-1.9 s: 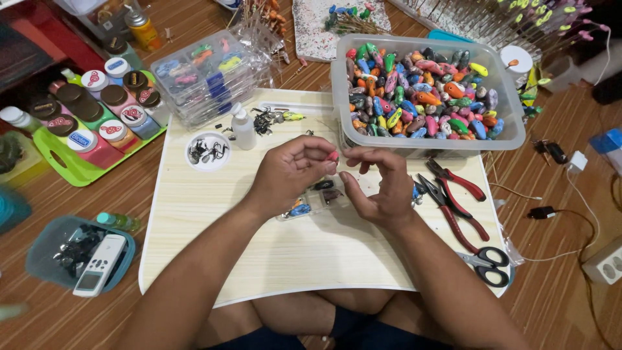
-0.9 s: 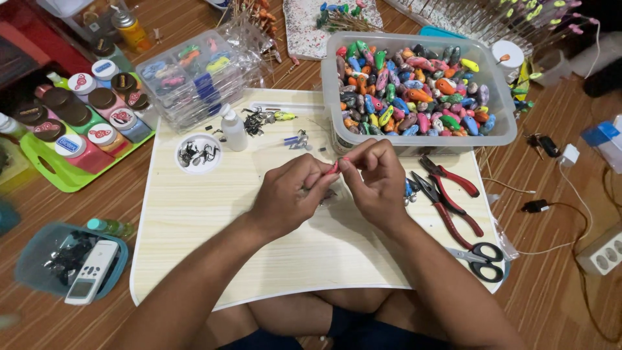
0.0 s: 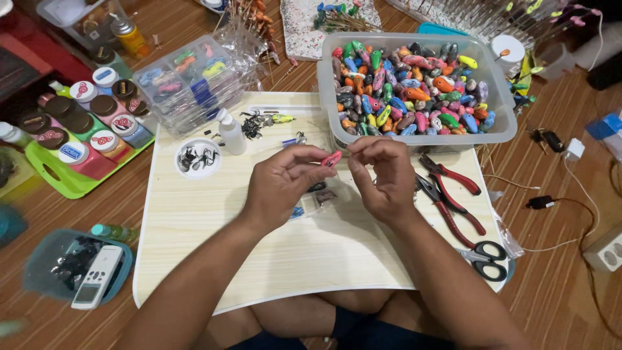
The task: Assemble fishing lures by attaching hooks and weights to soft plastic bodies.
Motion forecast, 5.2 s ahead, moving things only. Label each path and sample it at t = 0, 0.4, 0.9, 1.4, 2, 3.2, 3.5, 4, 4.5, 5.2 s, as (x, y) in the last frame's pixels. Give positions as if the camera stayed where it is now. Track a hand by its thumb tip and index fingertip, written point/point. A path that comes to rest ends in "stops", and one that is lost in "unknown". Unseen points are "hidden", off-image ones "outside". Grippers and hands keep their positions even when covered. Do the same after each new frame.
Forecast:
pink-red soft lure body: (332, 158) (332, 155) (327, 156) (318, 153) hidden hidden hidden hidden hidden hidden
left hand: (331, 171)/(328, 154) (334, 178)/(327, 151) (326, 165)/(317, 155) (318, 158)/(324, 145) (360, 116)/(376, 96) (380, 118)/(397, 104) (390, 121)/(390, 118) (388, 126)/(396, 127) (399, 129)/(404, 123) (397, 108)/(392, 108)
right hand: (351, 160)/(368, 153) (351, 160)/(370, 151) (435, 114)/(455, 112) (452, 115)/(467, 106) (450, 118)/(466, 103) (456, 120)/(474, 105) (455, 119)/(472, 103) (457, 121)/(472, 106) (462, 119)/(478, 104) (460, 116)/(474, 105)

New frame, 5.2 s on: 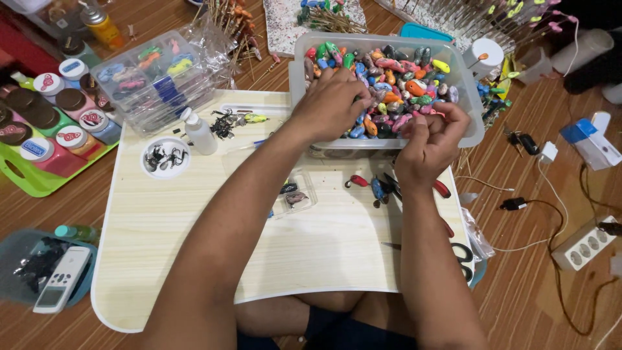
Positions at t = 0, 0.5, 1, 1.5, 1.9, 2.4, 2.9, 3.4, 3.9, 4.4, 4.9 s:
pink-red soft lure body: hidden hidden hidden hidden hidden hidden hidden hidden (271, 130) (286, 165) (292, 176)
left hand: (365, 106)/(362, 106) (361, 100)/(342, 108) (361, 90)/(367, 79) (358, 102)/(371, 100) (349, 98)/(348, 96) (354, 113)/(353, 92) (359, 107)/(363, 88) (371, 91)/(363, 94) (273, 146)/(267, 128) (284, 176)/(282, 139) (284, 181)/(285, 147)
right hand: (424, 116)/(437, 105) (424, 116)/(438, 104) (426, 119)/(438, 105) (421, 118)/(434, 105) (421, 118)/(434, 104) (420, 119)/(430, 105) (419, 118)/(429, 104) (420, 117)/(432, 104) (408, 117)/(423, 100) (298, 170)/(291, 155) (286, 180)/(287, 166)

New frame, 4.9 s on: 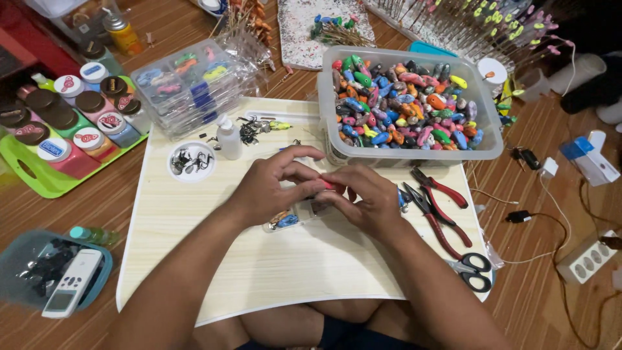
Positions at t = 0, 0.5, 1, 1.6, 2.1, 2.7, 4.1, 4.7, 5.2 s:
pink-red soft lure body: (328, 185) (326, 185) (328, 185) (326, 188) (332, 176) (328, 193) (327, 198) (329, 197) (334, 191)
left hand: (320, 190)/(320, 157) (319, 188)/(319, 159) (318, 190)/(320, 167) (315, 189)/(317, 168) (309, 182)/(311, 167) (288, 165)/(295, 153) stops
right hand: (321, 189)/(324, 175) (323, 186)/(320, 178) (325, 189)/(327, 184) (320, 192)/(325, 184) (335, 181)/(334, 160) (335, 198)/(330, 189) (328, 197)/(329, 189) (330, 198)/(331, 192) (330, 202)/(332, 192)

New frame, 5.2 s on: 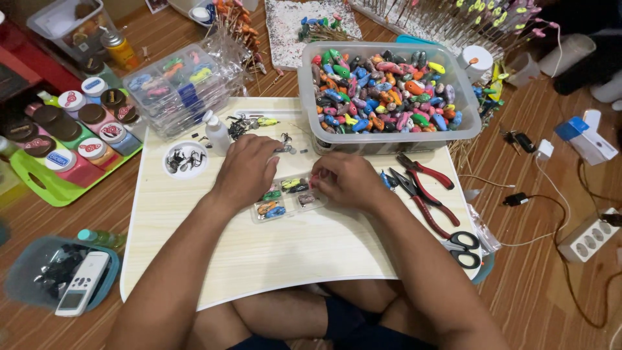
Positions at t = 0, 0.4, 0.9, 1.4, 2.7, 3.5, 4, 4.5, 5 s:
left hand: (276, 159)/(281, 145) (277, 160)/(281, 146) (272, 157)/(277, 144) (272, 154)/(280, 142) (265, 146)/(276, 136) (273, 145)/(282, 135) (274, 143)/(283, 133) (271, 144)/(281, 133) (276, 143)/(287, 132)
right hand: (316, 187)/(317, 177) (315, 185)/(318, 177) (323, 179)/(317, 175) (318, 183)/(314, 179) (397, 117)/(415, 101) (388, 116)/(402, 98) (388, 115)/(400, 99) (390, 118)/(403, 98) (357, 129)/(366, 116)

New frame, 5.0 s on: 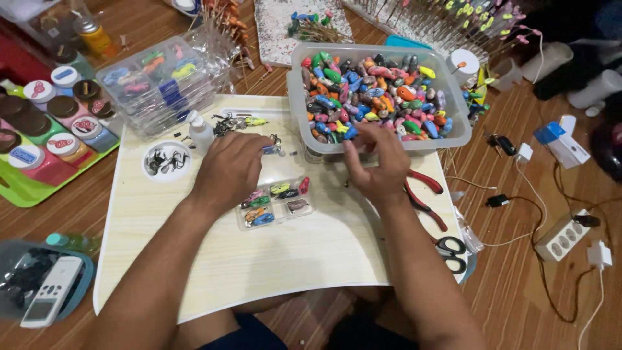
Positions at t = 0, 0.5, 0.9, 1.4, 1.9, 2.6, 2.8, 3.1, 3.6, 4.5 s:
left hand: (261, 151)/(272, 140) (297, 136)/(312, 124) (366, 100)/(378, 81) (345, 110)/(357, 96) (363, 112)/(373, 96) (355, 120)/(354, 124) (360, 116)/(354, 111) (357, 114)/(387, 106) (359, 124)/(375, 122) (380, 101)/(381, 91)
right hand: (345, 137)/(355, 124) (419, 118)/(420, 106) (423, 118)/(428, 104) (427, 116)/(429, 104) (427, 117)/(428, 105) (433, 119)/(431, 108) stops

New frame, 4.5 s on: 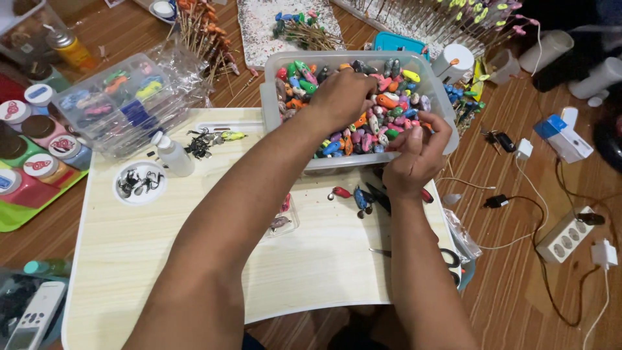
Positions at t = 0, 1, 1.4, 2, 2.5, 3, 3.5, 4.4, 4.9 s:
white soft lure body: hidden (376, 84) (369, 72) hidden hidden hidden hidden hidden hidden
white soft lure body: hidden hidden hidden hidden (364, 125) (364, 125) (360, 112) (348, 106) (339, 102)
left hand: (368, 104)/(369, 94) (371, 83)/(373, 82) (364, 70)/(358, 71) (376, 110)/(378, 101) (373, 88)/(361, 92) (372, 92)/(373, 88) (366, 125)/(364, 121) (377, 82)/(380, 70) (351, 108)/(348, 95)

